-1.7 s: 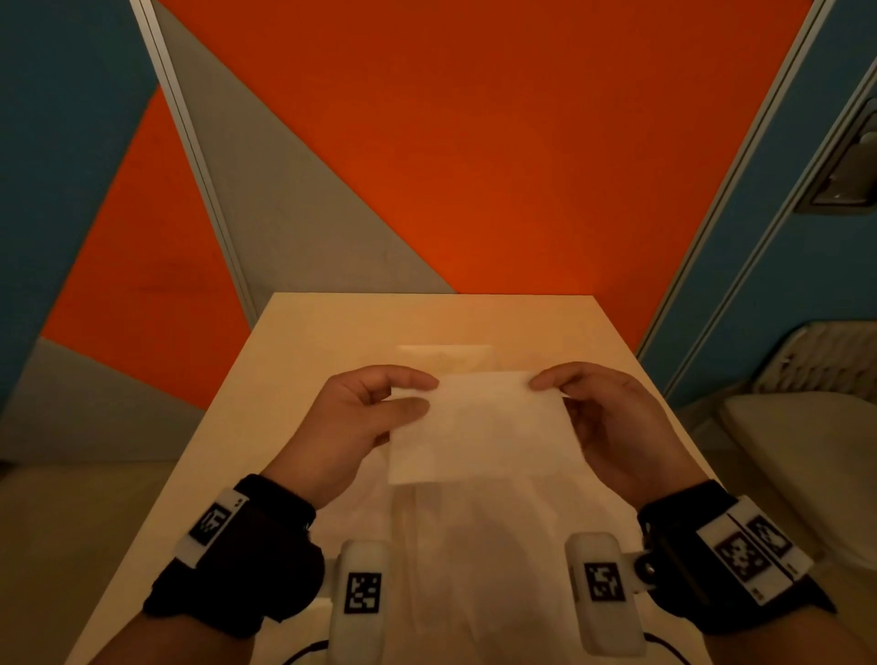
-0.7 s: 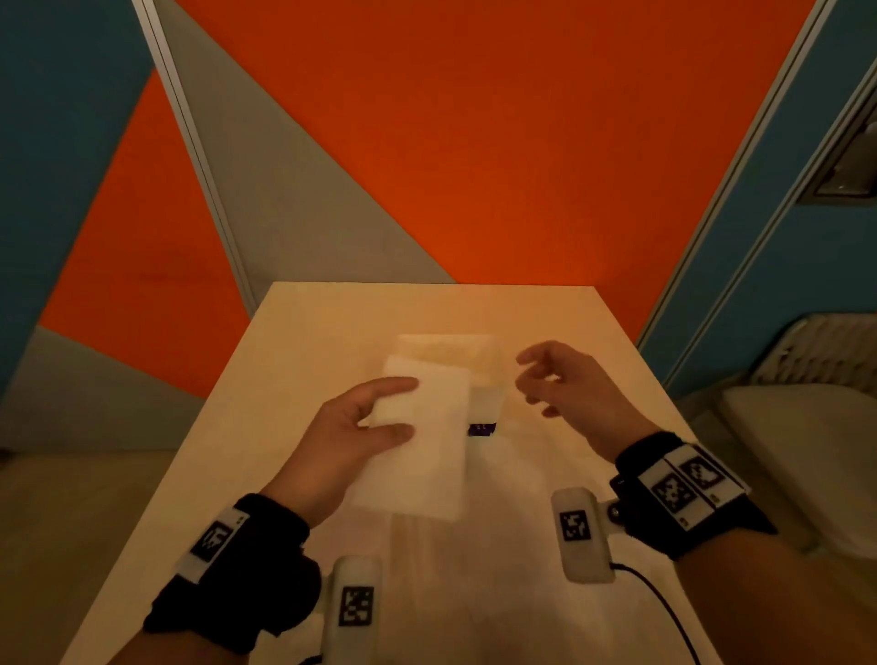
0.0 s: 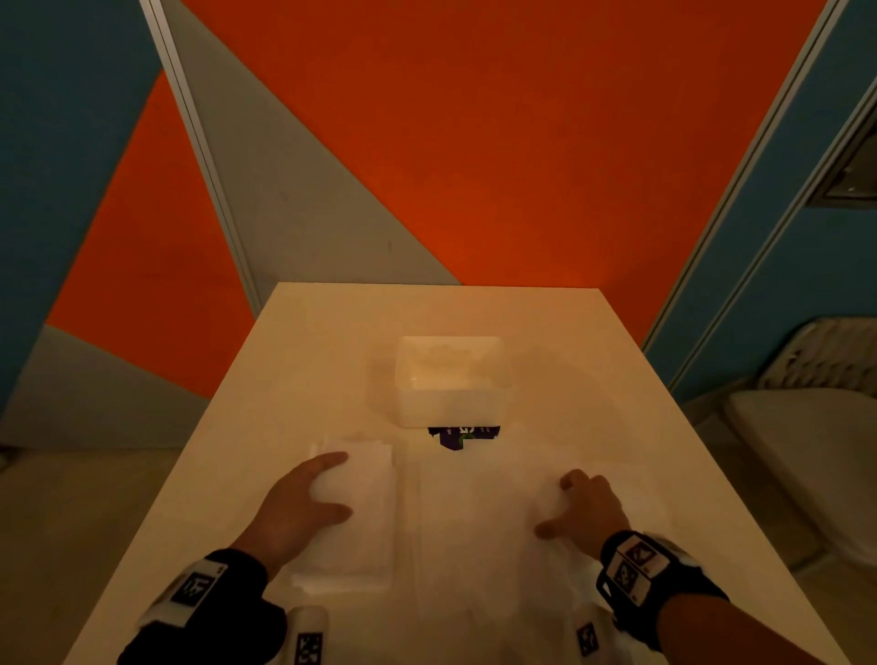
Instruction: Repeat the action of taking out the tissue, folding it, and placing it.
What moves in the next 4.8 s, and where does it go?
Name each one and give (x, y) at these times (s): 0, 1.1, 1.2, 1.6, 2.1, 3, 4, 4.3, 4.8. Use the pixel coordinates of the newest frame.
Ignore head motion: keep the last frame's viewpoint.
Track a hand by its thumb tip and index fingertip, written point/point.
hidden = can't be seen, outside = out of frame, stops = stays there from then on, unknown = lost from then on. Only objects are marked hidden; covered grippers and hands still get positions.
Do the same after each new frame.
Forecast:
white tissue: (510, 528) (508, 509) (508, 487) (481, 397) (460, 386) (457, 404) (349, 505) stops
left hand: (349, 514)/(349, 458) (360, 505)/(344, 444) (381, 498)/(363, 439) (405, 417)/(443, 455) (408, 377)/(420, 355) (445, 396)/(451, 350) (332, 483)/(336, 437) (327, 480)/(332, 430) (373, 497)/(377, 448)
right hand: (529, 525)/(562, 482) (534, 482)/(542, 478) (521, 461)/(513, 451) (500, 360)/(470, 359) (523, 353)/(498, 350) (472, 404)/(456, 389) (519, 542)/(510, 483) (536, 513)/(512, 484) (529, 473)/(527, 489)

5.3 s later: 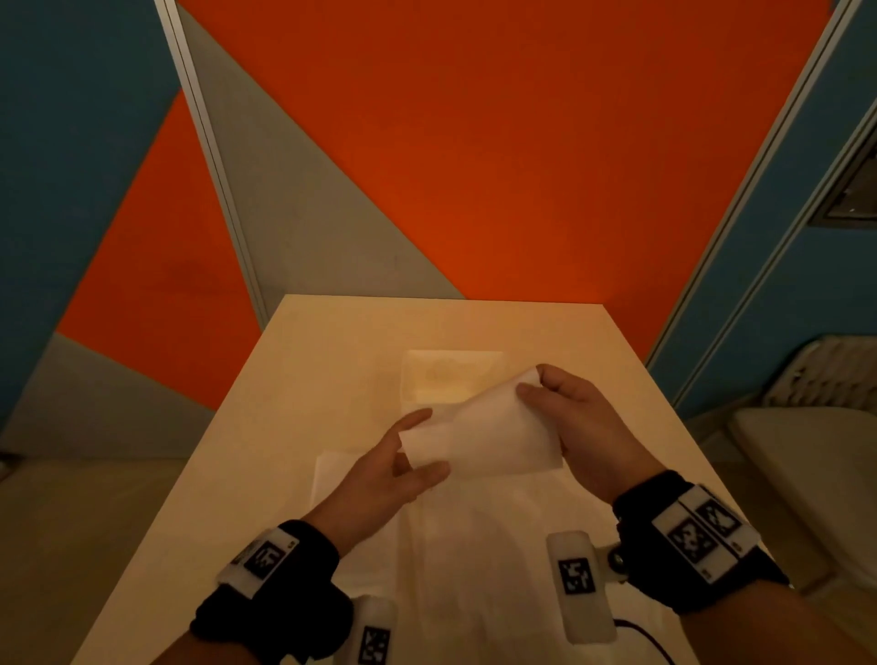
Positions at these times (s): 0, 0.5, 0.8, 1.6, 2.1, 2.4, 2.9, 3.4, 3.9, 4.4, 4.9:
white tissue: (489, 435) (484, 423) (488, 451) (495, 441) (358, 516) (355, 521) (354, 523) (353, 525) (353, 525) hidden hidden
white tissue: hidden hidden hidden hidden hidden (515, 543) (534, 544) (548, 536) (487, 441) (471, 423) (489, 391)
left hand: (456, 467)/(436, 409) (447, 407)/(454, 398) (467, 415)/(475, 410) (497, 449)/(512, 390) (361, 522)/(365, 461) (358, 532)/(362, 468) (349, 527)/(361, 458) (391, 533)/(381, 467) (447, 500)/(436, 479) (434, 387)/(444, 365) (409, 376)/(438, 358)
right hand: (517, 385)/(504, 393) (508, 387)/(543, 347) (477, 455)/(471, 430) (501, 361)/(501, 368) (547, 536)/(559, 493) (540, 562)/(557, 495) (538, 555)/(569, 488) (558, 516)/(568, 489) (515, 382)/(501, 393) (526, 381)/(510, 360) (547, 377)/(524, 358)

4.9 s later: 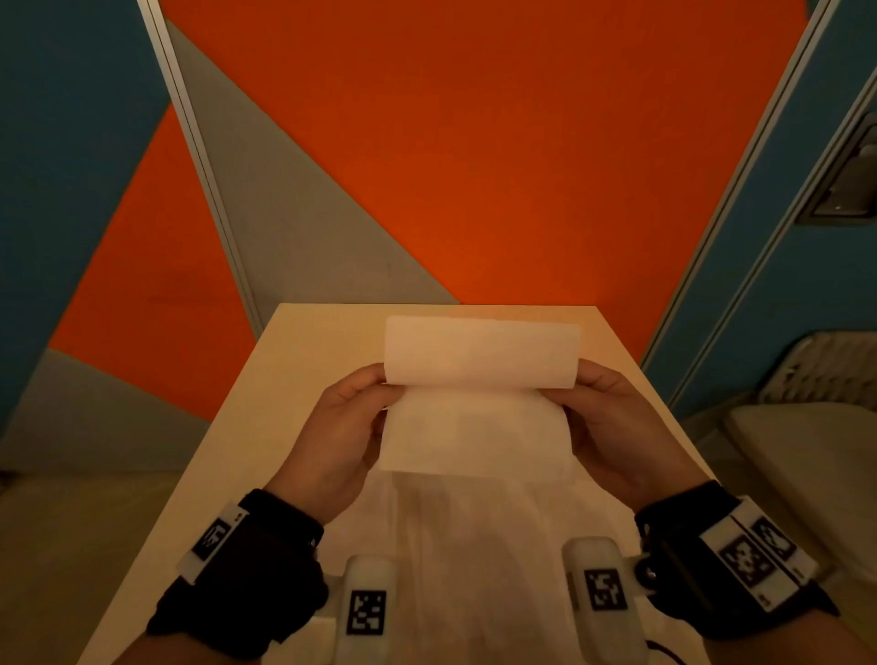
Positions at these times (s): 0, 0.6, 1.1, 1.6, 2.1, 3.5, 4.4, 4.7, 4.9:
white tissue: (480, 398) (484, 412) (475, 463) (347, 529) (349, 537) (348, 541) hidden hidden hidden
white tissue: hidden hidden hidden hidden hidden (517, 465) (492, 447) (488, 466) (472, 452)
left hand: (401, 384)/(429, 366) (418, 409)/(433, 382) (467, 462)/(488, 422) (349, 522)/(355, 483) (359, 552)/(357, 492) (433, 499)/(429, 431) (452, 418)/(458, 413) (472, 418)/(474, 412) (433, 401)/(438, 393)
right hand: (538, 383)/(514, 364) (534, 374)/(541, 333) (473, 390)/(461, 354) (549, 590)/(552, 512) (550, 593)/(557, 508) (536, 412)/(517, 417) (528, 385)/(526, 372) (461, 483)/(457, 410) (504, 432)/(502, 436)

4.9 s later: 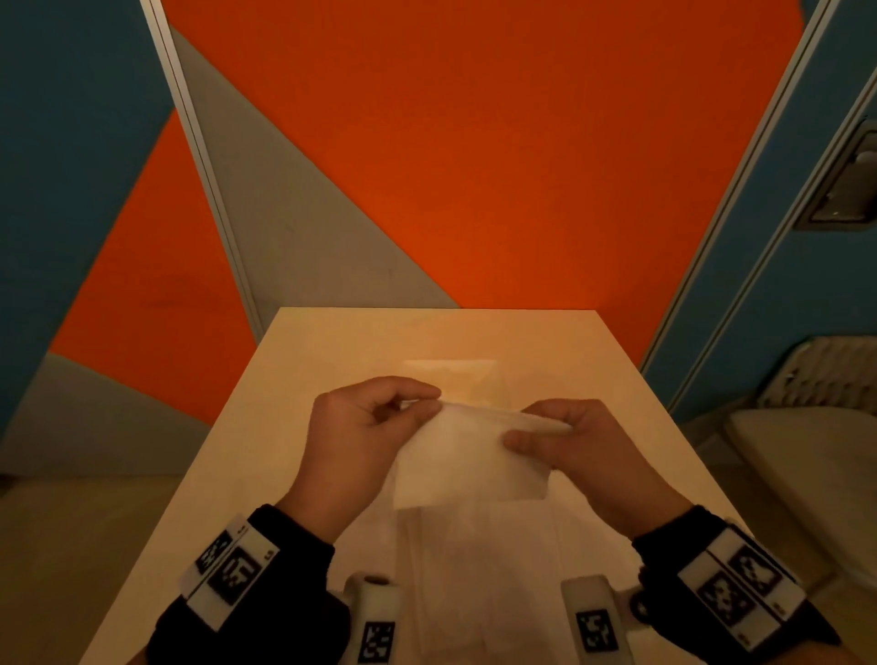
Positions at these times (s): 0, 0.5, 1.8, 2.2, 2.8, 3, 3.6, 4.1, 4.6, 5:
white tissue: (473, 455) (496, 468) (349, 535) (349, 533) (349, 533) (349, 533) (349, 533) (349, 533) hidden hidden
white tissue: hidden hidden (515, 552) (515, 552) (515, 552) (520, 552) (535, 534) (479, 462) (470, 423) (479, 432)
left hand: (434, 404)/(440, 396) (493, 488)/(521, 438) (356, 537)/(363, 486) (376, 527)/(385, 467) (388, 557)/(389, 487) (389, 556)/(388, 488) (391, 547)/(387, 483) (409, 433)/(464, 489) (408, 407)/(430, 386) (433, 419)/(435, 396)
right hand: (505, 435)/(503, 439) (487, 390)/(483, 400) (534, 524)/(551, 517) (517, 547)/(538, 508) (509, 566)/(502, 499) (516, 557)/(523, 509) (535, 502)/(543, 488) (513, 378)/(497, 384) (524, 405)/(504, 383) (541, 415)/(536, 418)

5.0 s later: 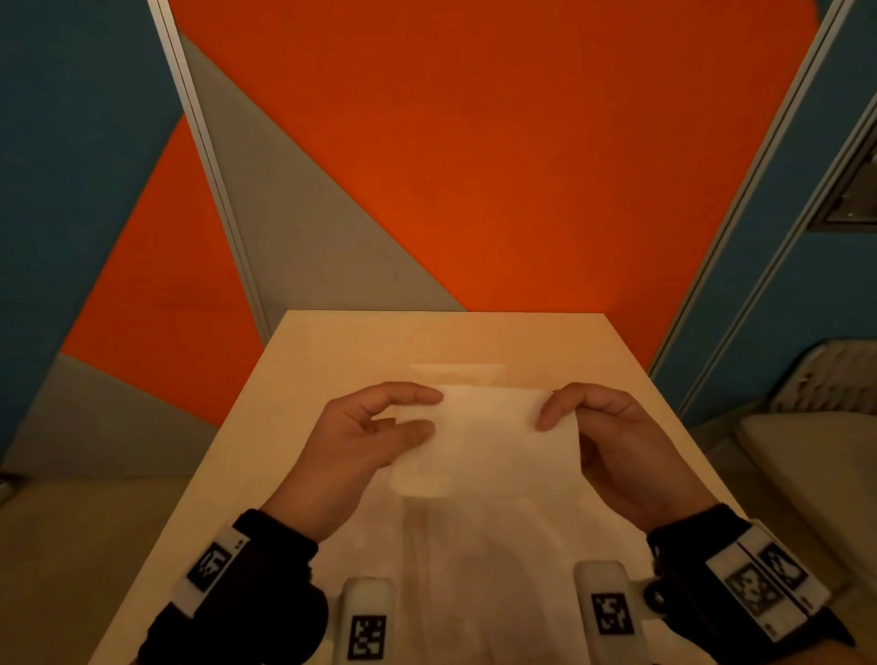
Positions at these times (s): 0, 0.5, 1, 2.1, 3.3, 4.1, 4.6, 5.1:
white tissue: (486, 441) (493, 435) (425, 461) (355, 542) (356, 544) hidden hidden hidden
white tissue: hidden hidden hidden (512, 557) (494, 452) (487, 476) (506, 426) (479, 469)
left hand: (440, 428)/(442, 403) (429, 454)/(452, 405) (435, 465)/(440, 411) (361, 540)/(356, 471) (446, 465)/(433, 403) (470, 419)/(470, 417) (429, 418)/(436, 398) (473, 456)/(481, 406)
right hand: (550, 424)/(545, 427) (537, 388)/(537, 320) (503, 391)/(499, 371) (529, 561)/(507, 510) (540, 393)/(516, 400) (462, 464)/(465, 393) (547, 358)/(547, 369) (486, 379)/(484, 386)

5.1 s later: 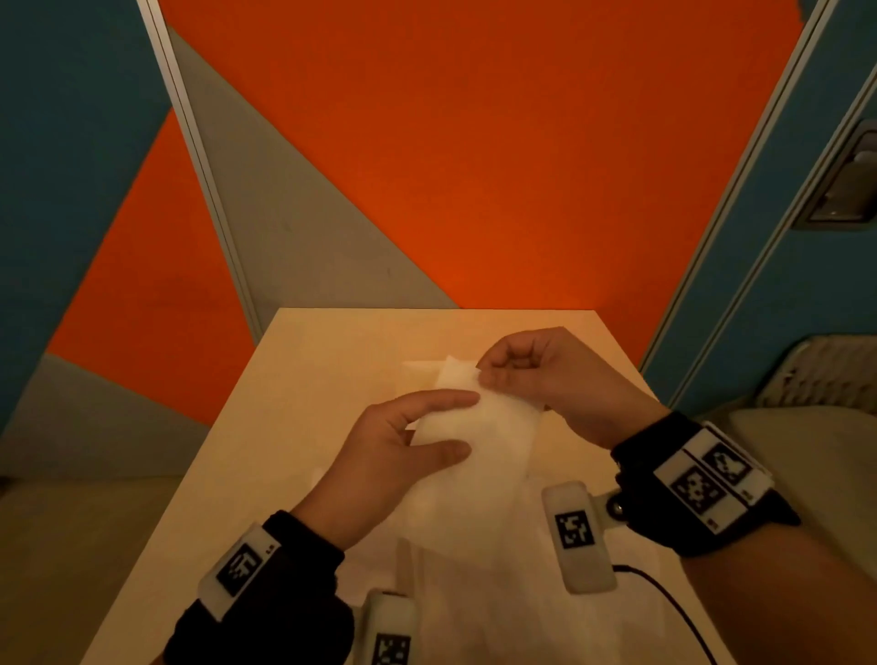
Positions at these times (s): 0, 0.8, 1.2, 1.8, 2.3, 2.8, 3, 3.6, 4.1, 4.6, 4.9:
white tissue: (473, 462) (352, 541) (350, 540) (325, 486) stops
white tissue: hidden (500, 554) (500, 554) (500, 552) (497, 521) (469, 408) (453, 408) (456, 419) stops
left hand: (467, 450)/(475, 400) (357, 545)/(340, 472) (351, 543)/(330, 469) (392, 547)/(371, 519) (403, 546)/(382, 488) (385, 422)/(431, 458) (394, 417)/(411, 398) (415, 415)/(364, 346) (454, 394)/(460, 389) (459, 402)/(445, 378) (461, 404)/(454, 387)
right hand: (479, 374)/(478, 381) (527, 535)/(563, 510) (517, 555)/(557, 510) (519, 554)/(548, 534) (519, 513)/(517, 503) (506, 368)/(477, 375) (515, 372)/(492, 376) (520, 389)/(506, 397) (461, 417)/(457, 423) (457, 429)/(460, 437) (469, 423)/(455, 437)

